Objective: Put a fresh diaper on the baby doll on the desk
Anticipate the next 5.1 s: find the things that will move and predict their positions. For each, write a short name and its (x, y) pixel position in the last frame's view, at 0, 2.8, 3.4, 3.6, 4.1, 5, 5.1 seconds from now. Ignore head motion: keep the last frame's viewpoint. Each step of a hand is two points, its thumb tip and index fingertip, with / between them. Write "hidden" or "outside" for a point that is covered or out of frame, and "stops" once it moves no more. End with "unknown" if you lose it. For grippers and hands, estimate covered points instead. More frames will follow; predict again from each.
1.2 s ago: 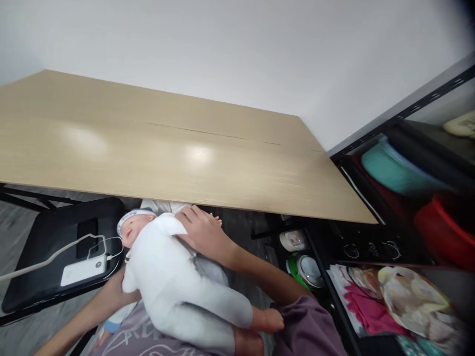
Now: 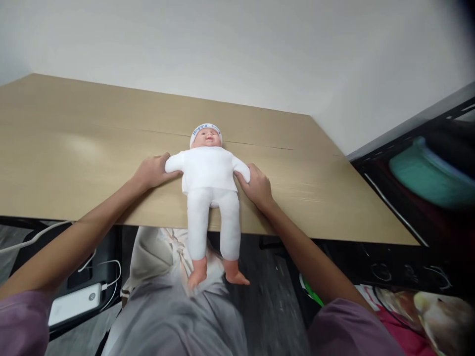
baby doll in white outfit: (210, 184) (202, 128) stops
white disposable diaper: (178, 249) (178, 249) (178, 249) (188, 256) (188, 253) (206, 274) (203, 261)
right hand: (236, 171)/(242, 171) (211, 284)/(207, 273) (201, 286)/(195, 279) (207, 282)/(201, 276) (213, 264)/(210, 259) (221, 290)/(225, 264) (215, 269)/(223, 245)

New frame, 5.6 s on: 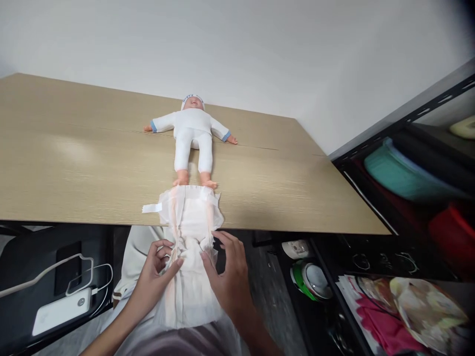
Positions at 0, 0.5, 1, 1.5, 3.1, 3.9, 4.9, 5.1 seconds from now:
baby doll in white outfit: (193, 129) (193, 129) (193, 129) (193, 129) (184, 115) (190, 130) (187, 126) (187, 126)
white disposable diaper: (191, 251) (191, 253) (191, 245) (186, 229) hidden (190, 161) (191, 143) (192, 134)
left hand: (180, 257)/(171, 246) (177, 257)/(165, 248) (180, 257)/(172, 251) (180, 178)/(207, 175) (210, 132)/(213, 118) (164, 169)/(173, 170) (178, 130)/(176, 134) (183, 116)/(178, 119)
right hand: (206, 251)/(212, 233) (227, 195)/(225, 189) (177, 222)/(177, 200) (178, 219)/(177, 197) unknown

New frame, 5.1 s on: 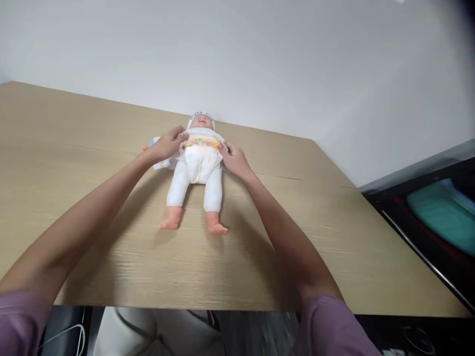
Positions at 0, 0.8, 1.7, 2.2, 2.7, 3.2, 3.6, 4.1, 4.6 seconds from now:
white disposable diaper: (200, 161) (199, 176) (198, 183) (196, 181) (197, 175) (190, 179) stops
left hand: (190, 139)/(184, 143) (203, 133)/(200, 132) (220, 183)/(220, 161) (217, 182)/(219, 153) (184, 155)/(180, 151) (166, 175)/(156, 174) (177, 152)/(166, 161) (188, 146)/(180, 152) (175, 142)/(170, 144)
right hand: (217, 143)/(219, 153) (232, 177)/(233, 179) (234, 170)/(241, 182) (212, 170)/(210, 161) (215, 182)/(209, 162) (174, 157)/(174, 150) (175, 164)/(177, 142) (186, 152)/(184, 138) (206, 152)/(188, 141)

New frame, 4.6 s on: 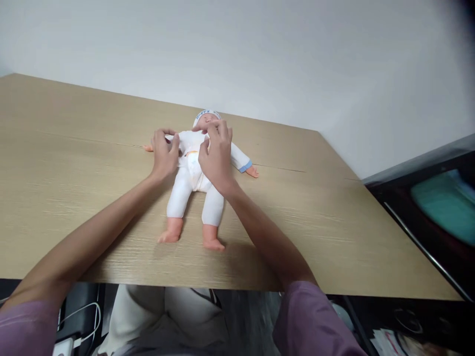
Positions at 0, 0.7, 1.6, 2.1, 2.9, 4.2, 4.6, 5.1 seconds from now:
baby doll in white outfit: (199, 161) (199, 161) (199, 161) (199, 161) (199, 161) (203, 165) outside outside
left hand: (179, 134)/(175, 136) (199, 193)/(182, 184) (198, 189)/(192, 188) (198, 189)/(181, 182) (195, 179)/(188, 179) (182, 151)/(173, 152) outside/(157, 322) outside
right hand: (211, 143)/(193, 132) (205, 196)/(209, 194) (208, 194)/(204, 190) (208, 190)/(216, 180) (208, 184)/(213, 191) (226, 159)/(227, 159) (275, 278)/(262, 244) (214, 310)/(208, 296)

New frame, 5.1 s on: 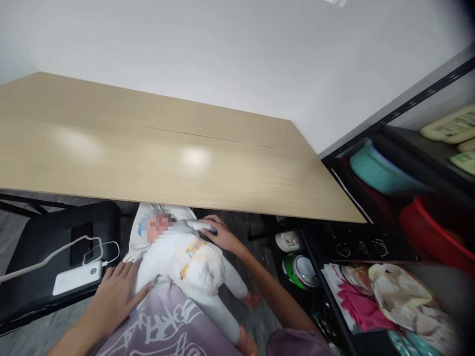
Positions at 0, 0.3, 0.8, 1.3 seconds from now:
left hand: (151, 278)/(145, 263) (182, 262)/(194, 249) (190, 259)/(191, 257) (173, 270)/(176, 273)
right hand: (202, 228)/(199, 222) (202, 241)/(200, 239) (200, 240)/(204, 244) (208, 231)/(205, 225)

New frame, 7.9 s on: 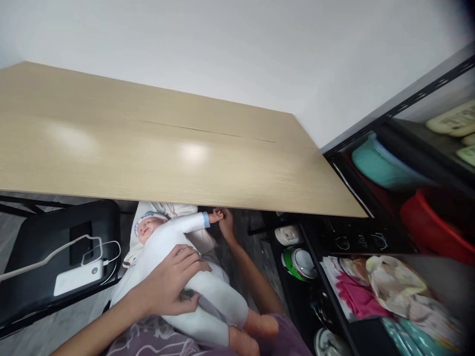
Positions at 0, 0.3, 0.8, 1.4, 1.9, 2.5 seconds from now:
baby doll in white outfit: (182, 272) (185, 273) (175, 276) (191, 263) (204, 195) (195, 148)
left hand: (194, 292)/(212, 272) (198, 296)/(213, 278) (137, 273)/(134, 273) (143, 259)/(143, 230) (173, 177)/(167, 166) (174, 135)/(166, 130)
right hand: (219, 206)/(217, 206) (215, 226)/(208, 221) (171, 235)/(166, 222) (211, 217)/(209, 202) (230, 180)/(233, 177) (216, 140)/(223, 138)

